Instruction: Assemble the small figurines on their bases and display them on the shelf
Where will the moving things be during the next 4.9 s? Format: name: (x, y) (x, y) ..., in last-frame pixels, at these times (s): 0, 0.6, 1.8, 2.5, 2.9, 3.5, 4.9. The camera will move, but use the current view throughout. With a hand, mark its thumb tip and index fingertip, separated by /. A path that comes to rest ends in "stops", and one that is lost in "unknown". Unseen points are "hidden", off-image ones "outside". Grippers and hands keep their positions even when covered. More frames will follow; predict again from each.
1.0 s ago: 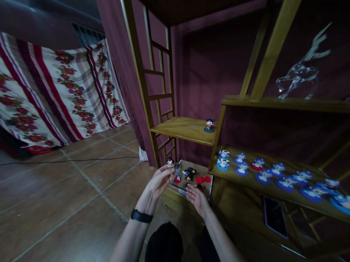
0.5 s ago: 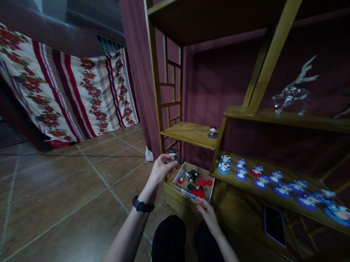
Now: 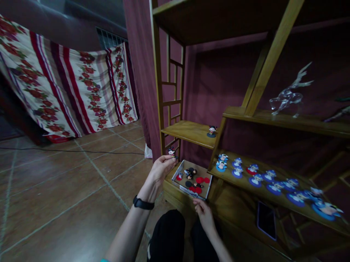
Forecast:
black-haired figurine on dark round base: (172, 153) (181, 164) (183, 165) (183, 169) (182, 172) (183, 175) (184, 175)
left hand: (175, 160)/(172, 158) (183, 173)/(180, 168) (188, 173)/(181, 165) (187, 177)/(181, 171) (187, 180)/(183, 172) (187, 183)/(183, 171) (187, 185)/(185, 177)
right hand: (197, 203)/(194, 200) (190, 174)/(187, 167) (189, 171)/(188, 167) (189, 175)/(190, 172) (188, 178)/(189, 174) (188, 181)/(190, 176) (183, 180)/(184, 179)

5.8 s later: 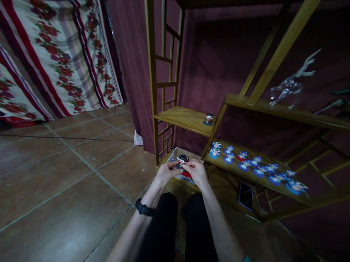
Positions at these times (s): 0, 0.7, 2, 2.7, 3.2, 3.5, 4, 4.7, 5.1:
black-haired figurine on dark round base: (182, 162) (179, 160) (183, 162) (186, 164) (190, 166) (191, 167) (184, 165) (181, 172) (179, 175)
left hand: (184, 171)/(182, 163) (183, 167)/(180, 161) (182, 169)/(181, 164) (184, 173)/(185, 168) (186, 175)/(188, 170) (187, 176)/(189, 170) (187, 174)/(183, 168) (184, 180)/(178, 175) (181, 184)/(177, 178)
right hand: (183, 165)/(184, 166) (184, 167)/(185, 161) (184, 167)/(185, 163) (186, 170)/(187, 166) (187, 171)/(189, 167) (188, 172)/(190, 167) (190, 172)/(191, 167) (185, 179)/(186, 174) (185, 183)/(185, 177)

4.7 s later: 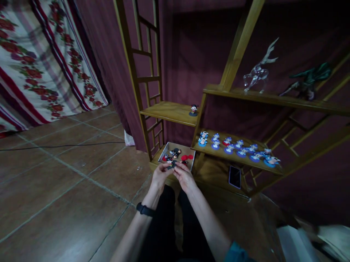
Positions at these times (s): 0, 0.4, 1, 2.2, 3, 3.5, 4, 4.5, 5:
black-haired figurine on dark round base: (171, 162) (170, 166) (172, 169) (171, 173) (172, 173) (172, 169) (172, 164) (170, 154) (171, 136)
left hand: (175, 169)/(170, 165) (173, 173)/(169, 168) (178, 174)/(171, 172) (175, 179)/(170, 175) (176, 177)/(171, 175) (177, 173)/(172, 171) (175, 170)/(171, 167) (170, 161)/(170, 157) (175, 145)/(170, 141)
right hand: (176, 168)/(177, 164) (176, 171)/(176, 167) (178, 174)/(178, 167) (176, 178)/(175, 172) (179, 177)/(176, 172) (183, 174)/(179, 170) (184, 174)/(179, 170) (186, 173)/(180, 169) (187, 173)/(181, 169)

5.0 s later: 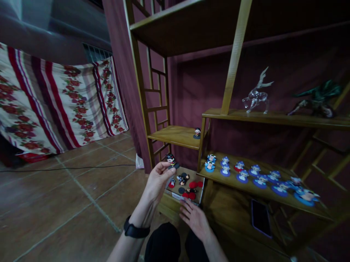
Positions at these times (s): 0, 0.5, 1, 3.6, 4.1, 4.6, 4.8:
black-haired figurine on dark round base: (171, 160) (180, 137) (181, 131) hidden hidden (164, 127) (164, 127)
left hand: (175, 170)/(170, 165) (185, 144)/(178, 141) (186, 137)/(178, 133) unknown
right hand: (194, 206)/(186, 199) (196, 205)/(188, 199) (197, 204)/(189, 198) (201, 203)/(193, 197) stops

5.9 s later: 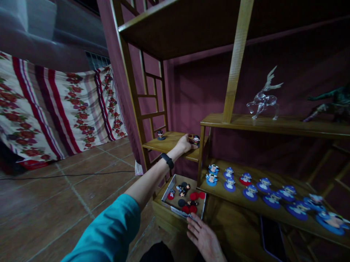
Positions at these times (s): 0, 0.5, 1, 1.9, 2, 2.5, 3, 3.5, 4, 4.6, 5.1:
dark round base: hidden hidden hidden (182, 183) (182, 183) (182, 183) hidden hidden hidden (169, 184) (165, 185)
left hand: (200, 148)/(194, 138) (199, 149)/(193, 135) (165, 173)/(164, 169) (167, 186)/(166, 184) (167, 186)/(166, 183) (164, 185)/(164, 183) (164, 184)/(164, 182) (165, 184)/(165, 182) (164, 185)/(164, 183) (167, 184)/(169, 185) (165, 187)/(165, 184)
right hand: (203, 224)/(194, 215) (203, 224)/(194, 216) (202, 224)/(194, 217) (187, 191)/(186, 190) (186, 188)/(185, 187) (186, 190)/(182, 186) (183, 187)/(180, 183) (186, 187)/(182, 182) (185, 186)/(184, 186) (172, 187)/(170, 186) (184, 182)/(181, 180)

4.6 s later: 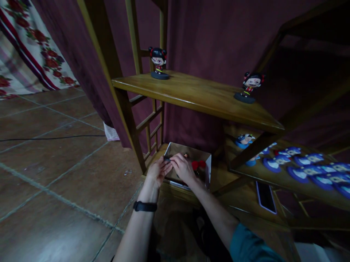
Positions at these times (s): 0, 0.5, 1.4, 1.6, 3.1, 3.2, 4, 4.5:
dark round base: (167, 158) (161, 159) (160, 160) (165, 160) (180, 163) stops
small black-haired figurine without base: hidden hidden (183, 151) (184, 153) (187, 159) stops
left hand: (165, 158)/(166, 158) (161, 162)/(160, 158) (160, 162)/(159, 159) (163, 162)/(163, 160) (177, 161)/(178, 162) stops
right hand: (173, 162)/(169, 160) (184, 153)/(179, 150) (184, 152)/(183, 149) (185, 154)/(186, 152) (187, 162)/(187, 154) (186, 161)/(187, 154) (185, 163)/(186, 155) (185, 164)/(185, 157)

